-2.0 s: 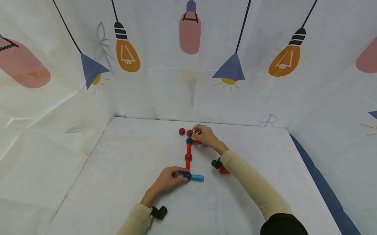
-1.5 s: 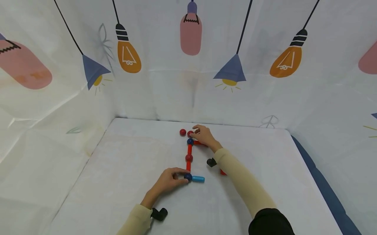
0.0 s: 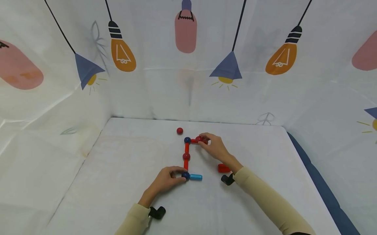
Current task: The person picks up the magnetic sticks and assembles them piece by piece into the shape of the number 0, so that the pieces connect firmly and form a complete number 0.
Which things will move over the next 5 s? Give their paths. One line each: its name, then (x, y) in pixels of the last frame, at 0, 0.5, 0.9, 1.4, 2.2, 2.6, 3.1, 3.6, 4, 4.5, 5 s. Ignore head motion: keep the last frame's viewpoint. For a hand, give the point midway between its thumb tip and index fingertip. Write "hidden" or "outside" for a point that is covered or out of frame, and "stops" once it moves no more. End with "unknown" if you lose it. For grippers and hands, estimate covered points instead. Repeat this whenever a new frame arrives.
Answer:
red magnetic ball: (199, 139) (199, 154) (201, 169) (205, 172) (206, 178) stops
right hand: (199, 140) (200, 155) (202, 170) (205, 175) (207, 181) (207, 180) (207, 180) (215, 167) (221, 163) stops

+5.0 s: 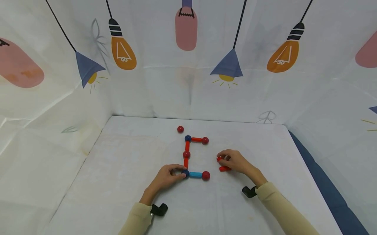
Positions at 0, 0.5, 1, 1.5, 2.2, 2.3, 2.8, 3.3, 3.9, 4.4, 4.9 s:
red magnetic stick: (221, 159) (218, 159) (212, 163) (209, 162) (207, 165) stops
right hand: (220, 161) (217, 158) (211, 162) (210, 160) (208, 165) (208, 166) (207, 178) stops

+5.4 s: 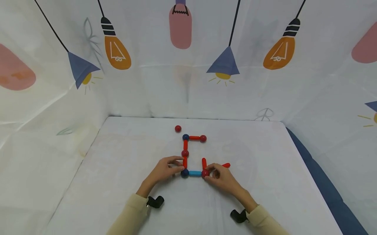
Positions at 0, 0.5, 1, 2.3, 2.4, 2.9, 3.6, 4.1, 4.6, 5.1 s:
red magnetic ball: (178, 129) (178, 129) (178, 129) (176, 130) (175, 131) (177, 129) (186, 137) (193, 140) (199, 143) (203, 150)
left hand: (184, 166) (175, 142) (175, 128) (176, 131) (175, 131) (177, 129) (187, 137) (192, 140) (200, 144) (205, 151)

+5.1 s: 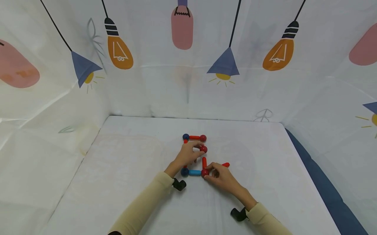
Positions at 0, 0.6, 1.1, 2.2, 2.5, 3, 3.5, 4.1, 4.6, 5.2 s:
left hand: (205, 150) (205, 154) (205, 154) (185, 153) stops
right hand: (206, 176) (206, 176) (206, 176) (205, 176) (206, 176) (206, 176) (209, 175) (220, 166) (221, 170) (219, 167)

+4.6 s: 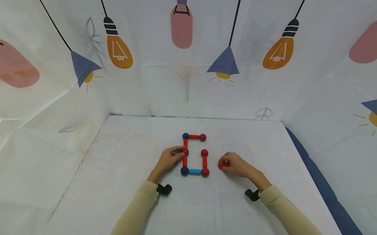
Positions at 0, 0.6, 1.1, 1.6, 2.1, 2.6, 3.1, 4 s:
red magnetic stick: (224, 165) (221, 162) (217, 157) (215, 152) (211, 149) (209, 148) (206, 146) (205, 145)
right hand: (221, 169) (219, 166) (216, 160) (214, 154) (210, 148) (209, 146) (206, 144) (205, 141)

